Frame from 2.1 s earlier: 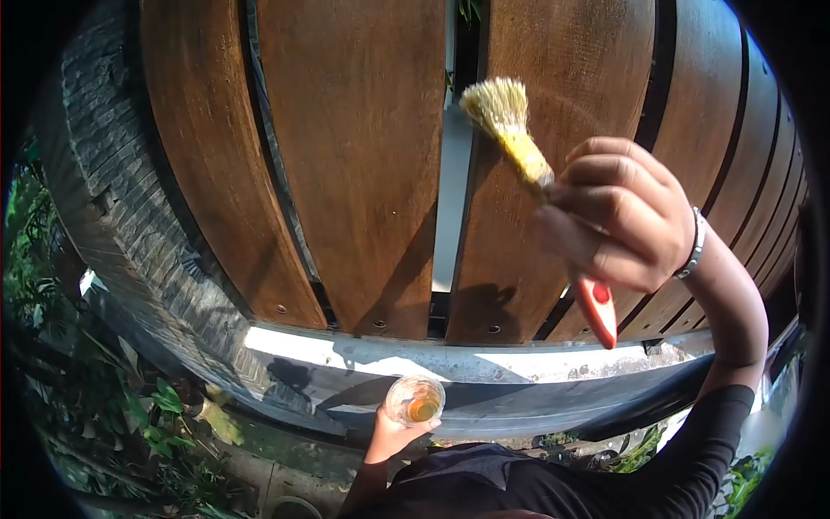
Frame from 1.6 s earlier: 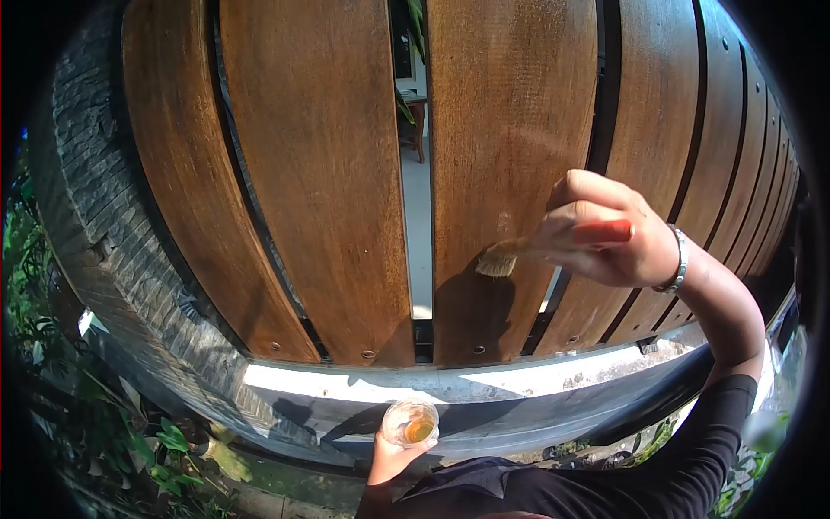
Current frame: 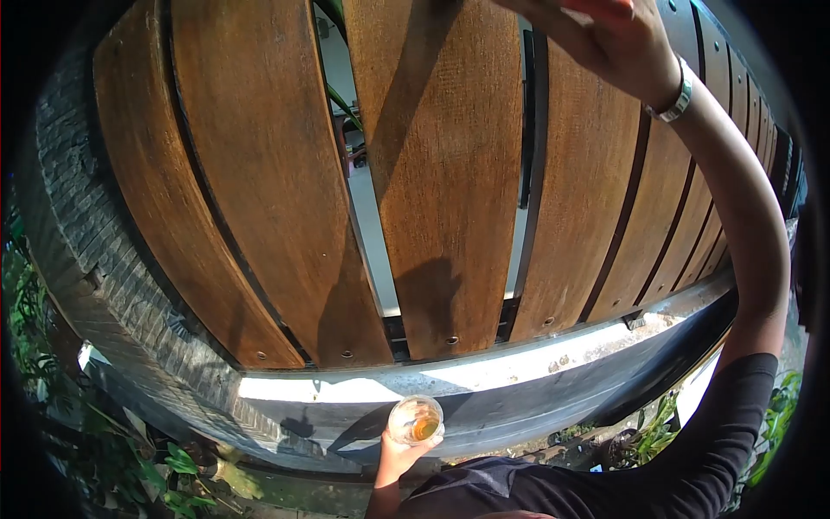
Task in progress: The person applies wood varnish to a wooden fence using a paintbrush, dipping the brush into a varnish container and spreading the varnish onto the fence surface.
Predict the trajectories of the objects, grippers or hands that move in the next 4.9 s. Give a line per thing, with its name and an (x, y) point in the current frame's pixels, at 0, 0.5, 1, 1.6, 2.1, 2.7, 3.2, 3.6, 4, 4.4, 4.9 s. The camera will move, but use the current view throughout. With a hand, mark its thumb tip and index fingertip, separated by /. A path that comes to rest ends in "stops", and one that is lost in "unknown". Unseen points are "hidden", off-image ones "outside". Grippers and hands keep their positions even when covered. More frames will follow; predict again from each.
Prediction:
red-handled paintbrush: (590, 6) (463, 267) (469, 155) outside outside outside (548, 164) (494, 51) (503, 72) (511, 91) (519, 115)
clear plastic varnish cup: (416, 420) (415, 419) (398, 422) (395, 416) (397, 423) (398, 422) (397, 426) (403, 423) (396, 425) (389, 427) (397, 423)
left hand: (439, 439)/(418, 407) (439, 436)/(421, 408) (425, 438)/(402, 412) (422, 429)/(400, 405) (425, 433)/(406, 413) (425, 434)/(405, 412) (426, 439)/(401, 415) (428, 436)/(407, 411) unknown
right hand: (515, 7)/outside (475, 282)/(464, 260) unknown

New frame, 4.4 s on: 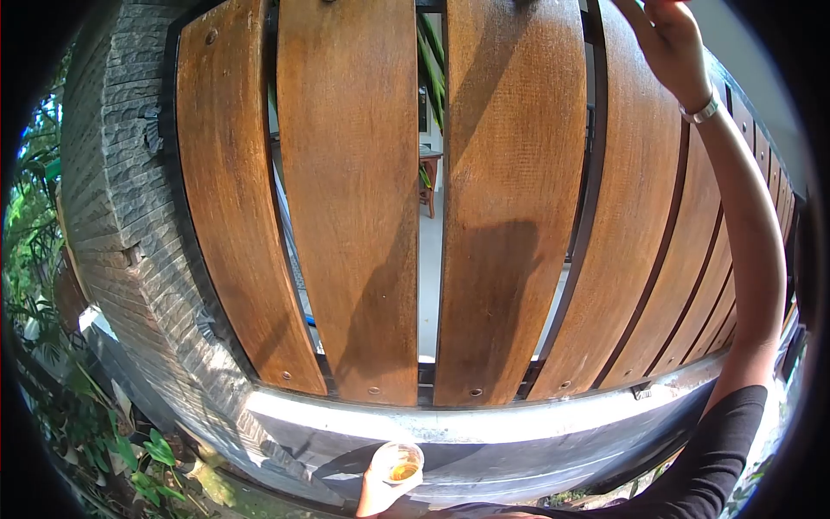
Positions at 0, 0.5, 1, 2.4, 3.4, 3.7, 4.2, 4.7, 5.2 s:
red-handled paintbrush: (578, 188) (580, 207) hidden (540, 374) (633, 231) (505, 413) (462, 472) (453, 504) (461, 512)
clear plastic varnish cup: (398, 465) (406, 461) (410, 461) (416, 463) (440, 467) (436, 473) (412, 487) (433, 513) outside
left hand: (422, 477)/(410, 458) (430, 477)/(419, 457) (435, 477)/(424, 457) (437, 479)/(419, 451) (459, 486)/(444, 453) (454, 492)/(438, 459) (425, 495)/(395, 470) outside/(411, 505) outside
right hand: outside (581, 217)/(578, 199) outside (548, 400)/(538, 390) (609, 237)/(608, 211) (511, 431)/(507, 423) (473, 481)/(469, 468) (461, 508)/(452, 501) (470, 511)/(469, 506)

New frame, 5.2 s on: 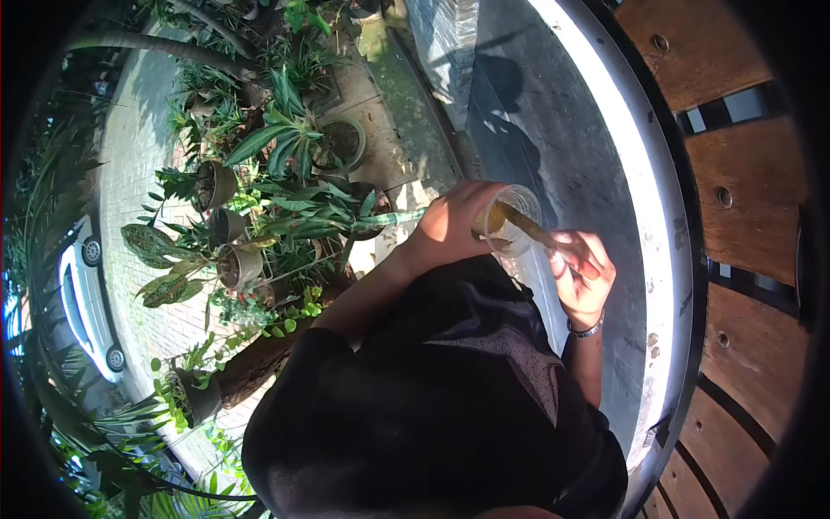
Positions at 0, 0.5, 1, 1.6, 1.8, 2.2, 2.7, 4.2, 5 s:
red-handled paintbrush: (545, 239) (571, 212) (551, 73) (577, 23) outside hidden outside hidden hidden
clear plastic varnish cup: (508, 219) (533, 185) (517, 56) (538, 7) outside (525, 2) outside outside outside
left hand: (502, 243)/(506, 186) (525, 209)/(534, 149) (501, 72)/(516, 32) (522, 22)/outside (525, 11)/outside (509, 16)/outside (479, 11)/outside (469, 10)/outside (466, 10)/outside
right hand: (550, 251)/(557, 247) (570, 221)/(580, 214) (556, 92)/(568, 84) (603, 41)/(608, 43) outside unknown

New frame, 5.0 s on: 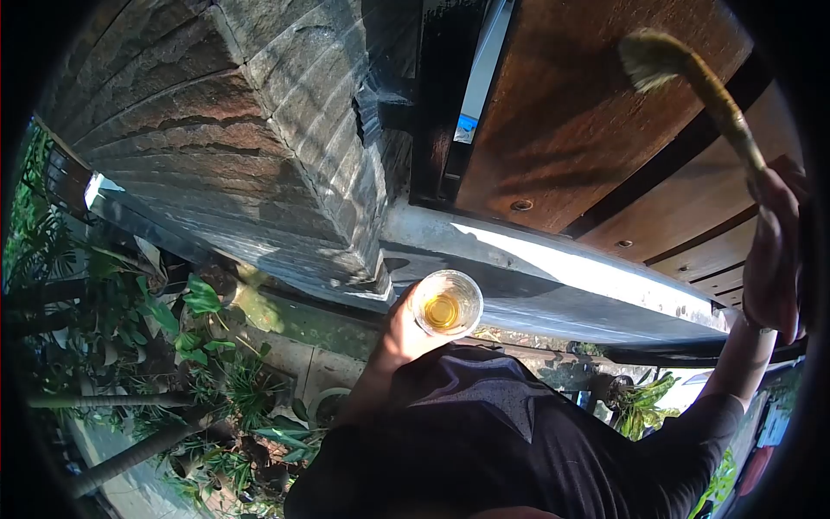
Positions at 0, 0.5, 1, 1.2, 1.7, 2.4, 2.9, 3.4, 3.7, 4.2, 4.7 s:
red-handled paintbrush: (746, 145) (727, 138) (604, 231) hidden (663, 152) (646, 219) (628, 265) hidden hidden (668, 214) (643, 277)
clear plastic varnish cup: (446, 305) (454, 299) (444, 296) (441, 295) (439, 293) (447, 289) (450, 290) (449, 284) (453, 284) (457, 286) (490, 294)
left hand: (457, 332)/(443, 280) (468, 326)/(456, 274) (460, 324)/(444, 273) (456, 322)/(442, 270) (456, 322)/(441, 273) (462, 320)/(450, 269) (457, 321)/(444, 276) (464, 307)/(451, 263) (468, 305)/(456, 257) (471, 313)/(461, 263) (501, 315)/(494, 273)
right hand: (749, 166)/(760, 148) (719, 192)/(740, 170) (610, 257)/(628, 251) unknown

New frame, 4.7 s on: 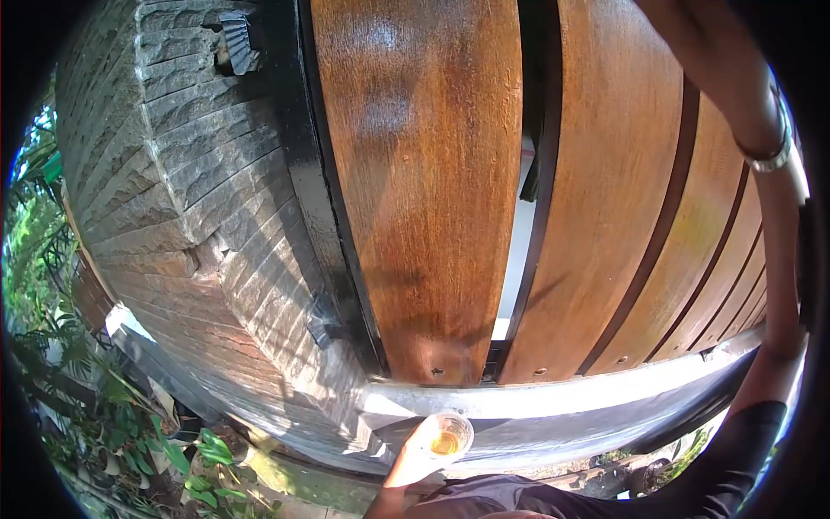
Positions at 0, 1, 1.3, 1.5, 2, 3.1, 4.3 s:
red-handled paintbrush: (508, 396) (551, 435) (549, 440) (555, 431) (588, 389) (598, 385) (592, 411)
clear plastic varnish cup: (446, 437) (518, 439) (526, 439) (518, 439) (512, 429) (489, 433) (484, 430)
left hand: (458, 452)/(446, 421) (524, 451)/(506, 421) (522, 451)/(518, 418) (523, 449)/(509, 417) (532, 444)/(505, 414) (508, 446)/(486, 414) (503, 443)/(483, 414)
right hand: outside (561, 445)/(562, 436) (552, 448)/(556, 441) (563, 438)/(566, 432) (613, 386)/(606, 384) (596, 405)/(602, 392) (593, 435)/(597, 418)

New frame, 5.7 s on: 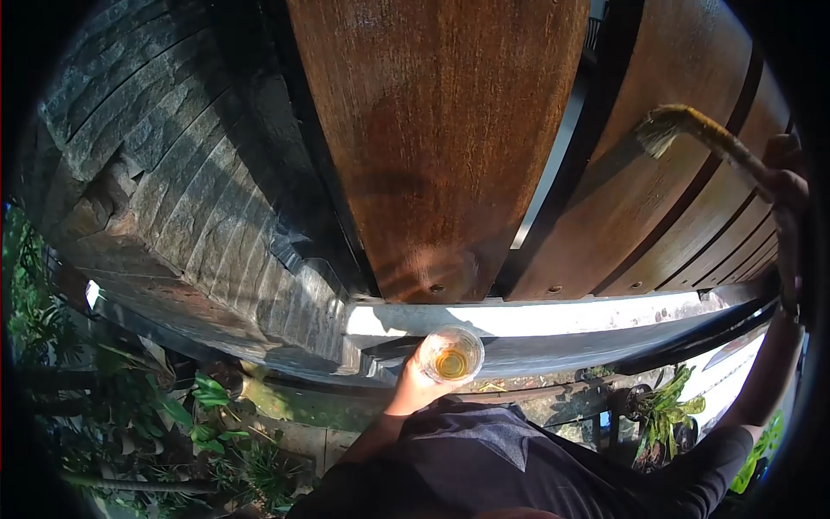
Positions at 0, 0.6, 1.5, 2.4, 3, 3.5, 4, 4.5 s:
red-handled paintbrush: (739, 153) (702, 211) hidden (717, 239) (711, 252) (706, 262) (769, 218) (758, 215)
clear plastic varnish cup: (451, 357) (451, 363) (462, 370) (485, 373) (484, 372) (473, 363) stops
left hand: (466, 380)/(450, 338) (462, 386)/(449, 341) (474, 395)/(463, 348) (500, 399)/(489, 352) (501, 397)/(486, 350) (488, 389)/(475, 346) stops
right hand: (767, 178)/(761, 151) (691, 269)/(706, 247) unknown

